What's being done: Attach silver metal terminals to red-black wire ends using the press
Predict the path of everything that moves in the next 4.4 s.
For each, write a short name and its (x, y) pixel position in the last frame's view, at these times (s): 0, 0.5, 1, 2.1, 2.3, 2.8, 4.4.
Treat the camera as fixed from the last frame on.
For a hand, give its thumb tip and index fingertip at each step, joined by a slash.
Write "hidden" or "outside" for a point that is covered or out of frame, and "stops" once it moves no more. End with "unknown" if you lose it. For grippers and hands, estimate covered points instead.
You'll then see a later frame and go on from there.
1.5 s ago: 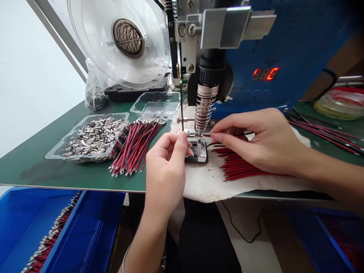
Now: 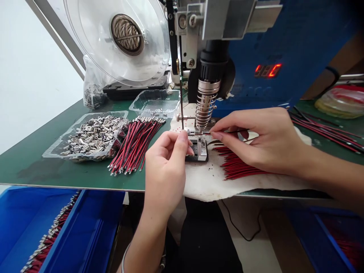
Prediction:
red-black wire: (230, 133) (230, 133) (228, 135) (228, 134) (228, 134) (229, 132) (238, 173)
silver metal terminal: (194, 134) (194, 134) (194, 134) (193, 134) (193, 134) (193, 133) (209, 130)
left hand: (186, 130)/(189, 150) (186, 129)/(190, 149) (186, 129)/(189, 149) (183, 128)/(189, 153) (183, 128)/(188, 154) (185, 127)/(188, 154) (220, 169)/(239, 177)
right hand: (216, 132)/(212, 139) (217, 132)/(210, 143) (219, 131)/(211, 143) (220, 131)/(216, 142) (219, 131)/(215, 140) (221, 129)/(215, 141) (215, 146)/(217, 156)

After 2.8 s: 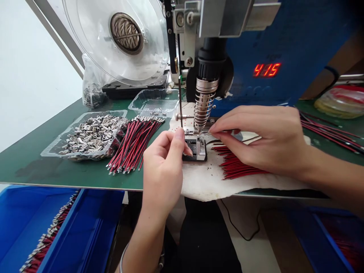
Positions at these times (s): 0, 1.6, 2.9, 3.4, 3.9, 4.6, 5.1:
red-black wire: (227, 132) (235, 173) (128, 143) hidden hidden hidden hidden
silver metal terminal: (192, 133) (207, 129) hidden hidden hidden hidden hidden
left hand: (183, 127)/(187, 154) (218, 168)/(237, 176) (129, 144)/(125, 158) (136, 130)/(128, 140) (109, 130)/(92, 135) (89, 129)/(86, 131) (168, 144)/(170, 147)
right hand: (220, 129)/(213, 141) (213, 146)/(215, 155) (211, 166)/(230, 175) (212, 160)/(231, 169) (228, 150)/(227, 151) (223, 151)/(222, 154) (223, 150)/(221, 154)

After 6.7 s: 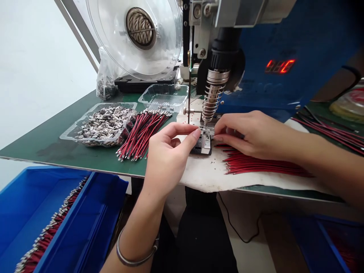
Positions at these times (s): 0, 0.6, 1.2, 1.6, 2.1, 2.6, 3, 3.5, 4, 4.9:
left hand: (204, 133)/(197, 132) (204, 132)/(201, 131) (206, 133)/(202, 130) (204, 129)/(202, 132) (201, 127)/(201, 128) (200, 127)/(198, 130) (201, 127)/(201, 130) (206, 130)/(202, 129) (208, 131)/(202, 131) (203, 130)/(201, 132)
right hand: (215, 136)/(218, 139) (213, 135)/(214, 139) (212, 133)/(209, 141) (213, 129)/(210, 137) (215, 132)/(211, 138) (216, 131)/(210, 140) (216, 131)/(209, 140) (216, 131)/(212, 140) (216, 132)/(212, 139) (216, 132)/(212, 137)

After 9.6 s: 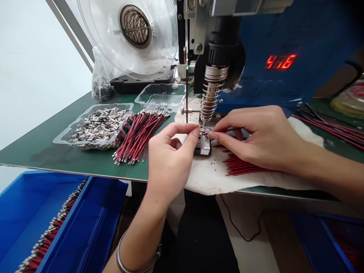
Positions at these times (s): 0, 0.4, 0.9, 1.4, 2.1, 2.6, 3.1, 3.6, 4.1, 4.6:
red-black wire: (231, 130) (231, 130) (231, 130) (230, 130) (231, 131) (232, 131) (232, 131) (234, 137) stops
right hand: (211, 133)/(214, 139) (212, 132)/(214, 139) (212, 133)/(214, 139) (212, 132)/(214, 139) (213, 131)/(216, 139) (213, 133)/(218, 140) (215, 131)/(219, 140) (218, 135)/(207, 139) (220, 135)/(211, 145) (217, 135)/(206, 139)

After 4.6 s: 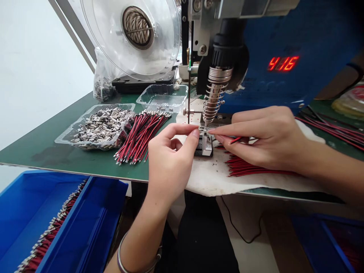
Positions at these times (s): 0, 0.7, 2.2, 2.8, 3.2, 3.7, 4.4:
red-black wire: (235, 140) (236, 137) (237, 137) (245, 131) (231, 122) (233, 131) (233, 132)
right hand: (219, 136)/(208, 140) (225, 131)/(227, 135) (219, 134)/(224, 137) (221, 125)/(217, 133) (229, 117)/(242, 139) (213, 132)/(218, 138) (213, 131)/(214, 136)

